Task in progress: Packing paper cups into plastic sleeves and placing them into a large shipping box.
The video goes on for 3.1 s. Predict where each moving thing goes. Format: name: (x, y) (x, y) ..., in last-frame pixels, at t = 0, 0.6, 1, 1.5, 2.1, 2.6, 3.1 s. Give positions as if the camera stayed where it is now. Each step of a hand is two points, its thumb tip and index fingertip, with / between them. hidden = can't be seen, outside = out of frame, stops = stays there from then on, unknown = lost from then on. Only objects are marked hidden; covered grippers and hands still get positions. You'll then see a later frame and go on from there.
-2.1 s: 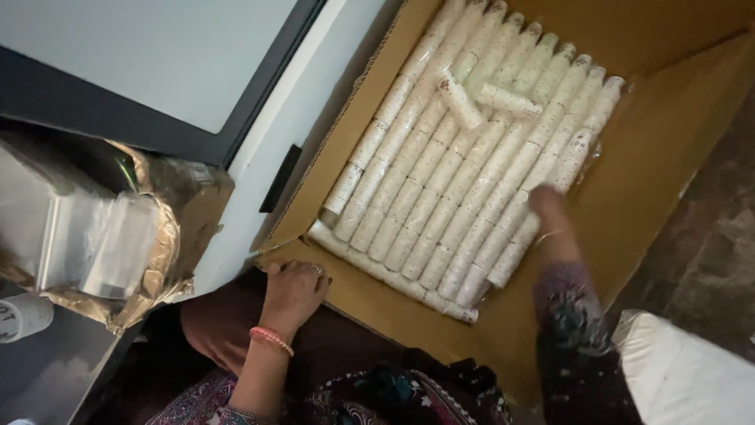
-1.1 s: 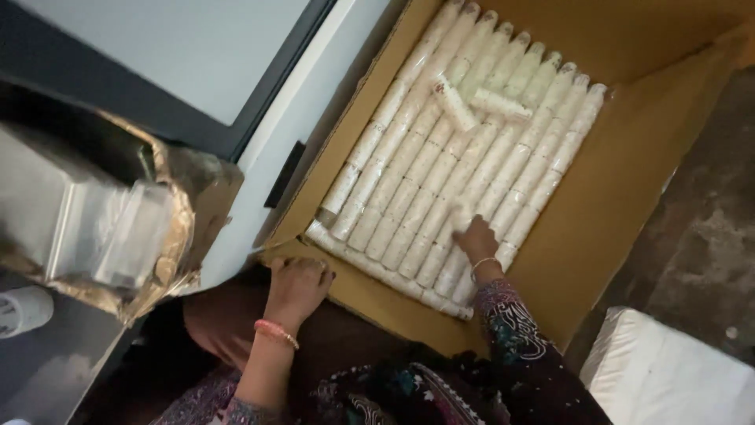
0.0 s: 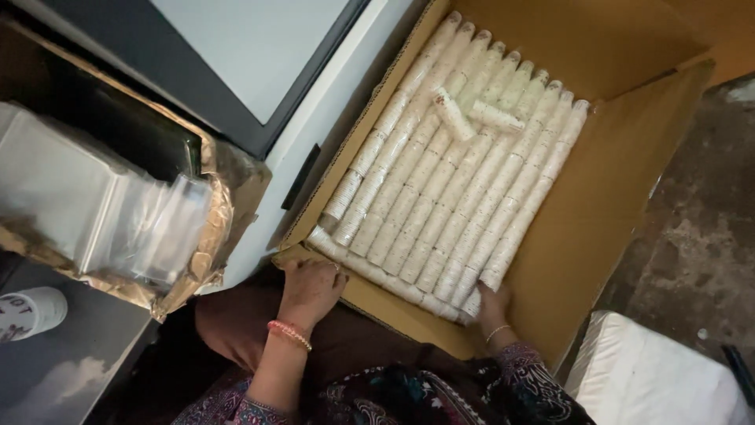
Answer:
short wrapped pack of cups: (452, 114) (452, 114) (452, 114) (449, 132) (334, 253) (326, 248) (326, 248)
right hand: (478, 281)/(479, 277) (477, 272)/(498, 266) (483, 223)/(493, 221) (431, 148)/(450, 131) (327, 235)/(326, 241) (335, 199)/(349, 202) (353, 248)/(362, 250)

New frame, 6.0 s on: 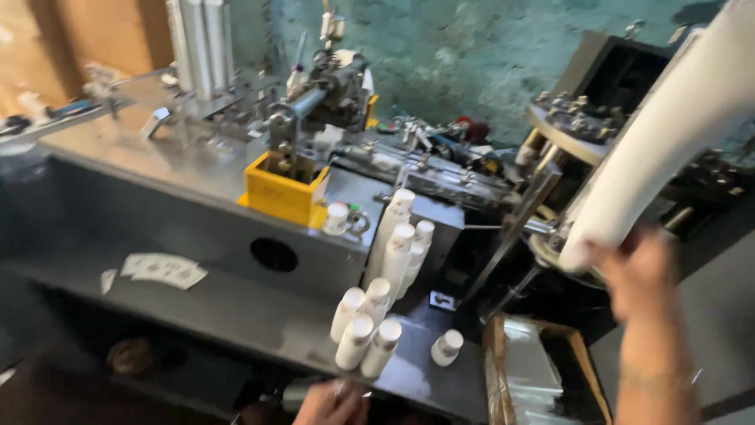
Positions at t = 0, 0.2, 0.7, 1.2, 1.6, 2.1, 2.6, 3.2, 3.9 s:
stack of white paper cups: (661, 136) (479, 379) (462, 401) outside (444, 418) (438, 417) outside outside (431, 414)
left hand: (353, 406)/(360, 412) (351, 362)/(374, 362) outside outside outside outside outside outside outside
right hand: (585, 244)/(605, 215) outside/(494, 397) (533, 397)/(531, 369) outside/(425, 422) outside/(431, 408) outside/(417, 417) outside outside outside/(440, 412)

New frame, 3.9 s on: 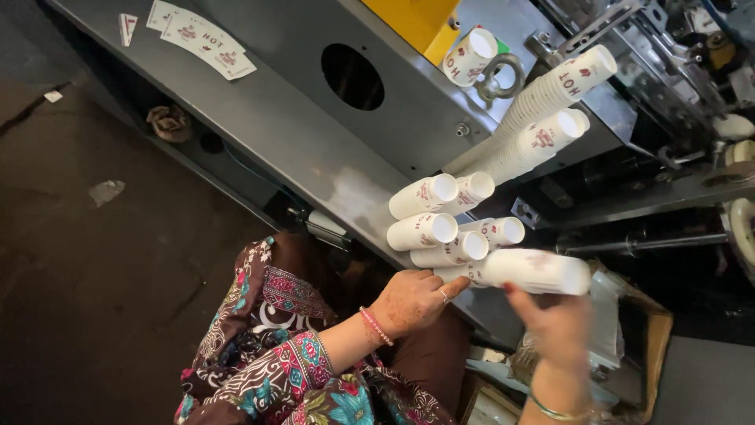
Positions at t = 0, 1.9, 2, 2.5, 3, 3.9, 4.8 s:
stack of white paper cups: hidden hidden outside (501, 333) (544, 333) (497, 298) (441, 285)
left hand: (442, 297)/(467, 280) (467, 262)/(473, 258) (473, 268)/(482, 265) (404, 239)/(417, 233) (455, 310)/(450, 276) (427, 292)/(414, 294) (398, 295)/(393, 295)

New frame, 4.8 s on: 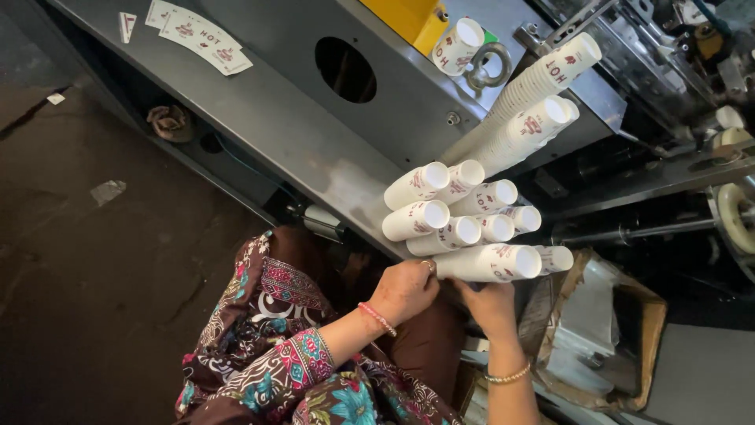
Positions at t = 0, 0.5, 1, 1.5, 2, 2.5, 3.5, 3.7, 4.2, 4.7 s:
stack of white paper cups: (486, 263) (496, 263) (553, 260) (566, 242) (571, 231) stops
clear plastic sleeve: hidden hidden hidden hidden (586, 276) (611, 317) (512, 331) (516, 340) (496, 311) (483, 249)
short stack of white paper cups: hidden hidden (488, 241) (488, 241) (488, 241) (488, 241) (488, 241) (488, 241) (488, 241) (467, 264)
left hand: (434, 278)/(428, 278) (459, 274)/(442, 279) (467, 272)/(457, 283) (460, 279)/(444, 291) (463, 289)/(449, 302) (565, 316)/(568, 314) (493, 296)/(510, 287) (476, 290)/(482, 292) (474, 308)/(471, 302) (438, 254)/(438, 252)
right hand: (452, 280)/(463, 264) (486, 284)/(498, 261) (530, 272)/(551, 253) (561, 263)/(577, 253) (574, 280)/(579, 279) (665, 354)/(668, 355) (506, 314)/(505, 296) (526, 311)/(511, 307) (469, 265)/(471, 268) (471, 254)/(475, 239)

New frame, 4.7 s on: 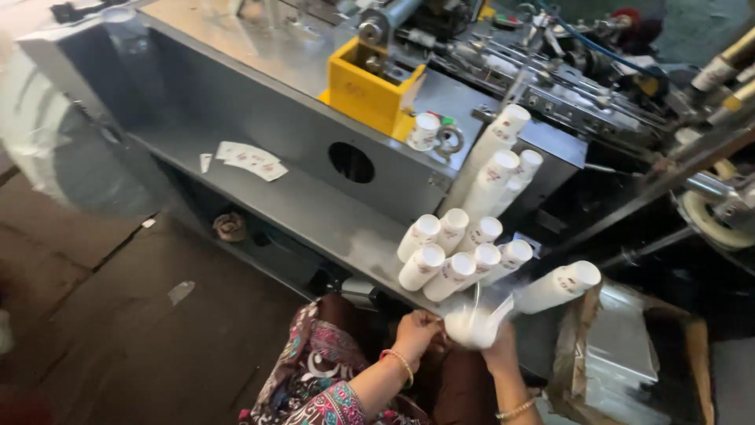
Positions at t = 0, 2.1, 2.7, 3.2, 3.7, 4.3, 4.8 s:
stack of white paper cups: (557, 288) (557, 288) (557, 288) (557, 288) (556, 270) hidden hidden
stack of white paper cups: hidden outside outside outside (639, 235) (567, 307) (536, 297)
right hand: (478, 320)/(478, 305) outside unknown

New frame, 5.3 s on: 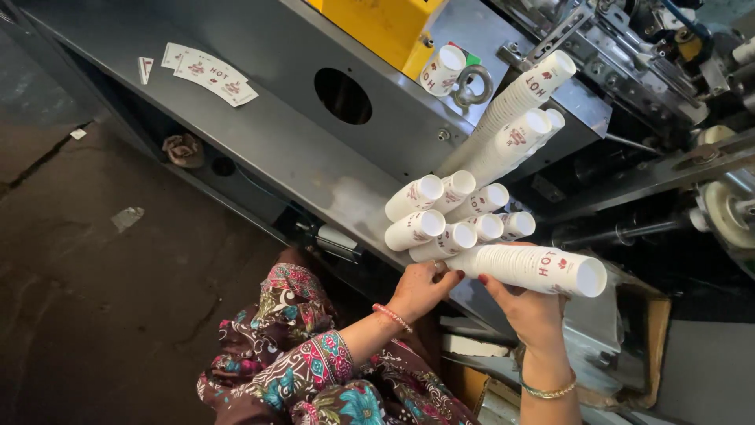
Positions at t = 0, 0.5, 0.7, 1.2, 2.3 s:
stack of white paper cups: (527, 267) (510, 254) (583, 270) (496, 280) (575, 247)
left hand: (462, 275)/(451, 281) (456, 273)/(452, 288) (456, 272)/(448, 288) (457, 277)/(445, 289) (469, 286)/(459, 297)
right hand: (481, 277)/(503, 253) (474, 272)/(485, 252) (509, 271)/(532, 248) (465, 297)/(475, 281) (545, 257)/(571, 236)

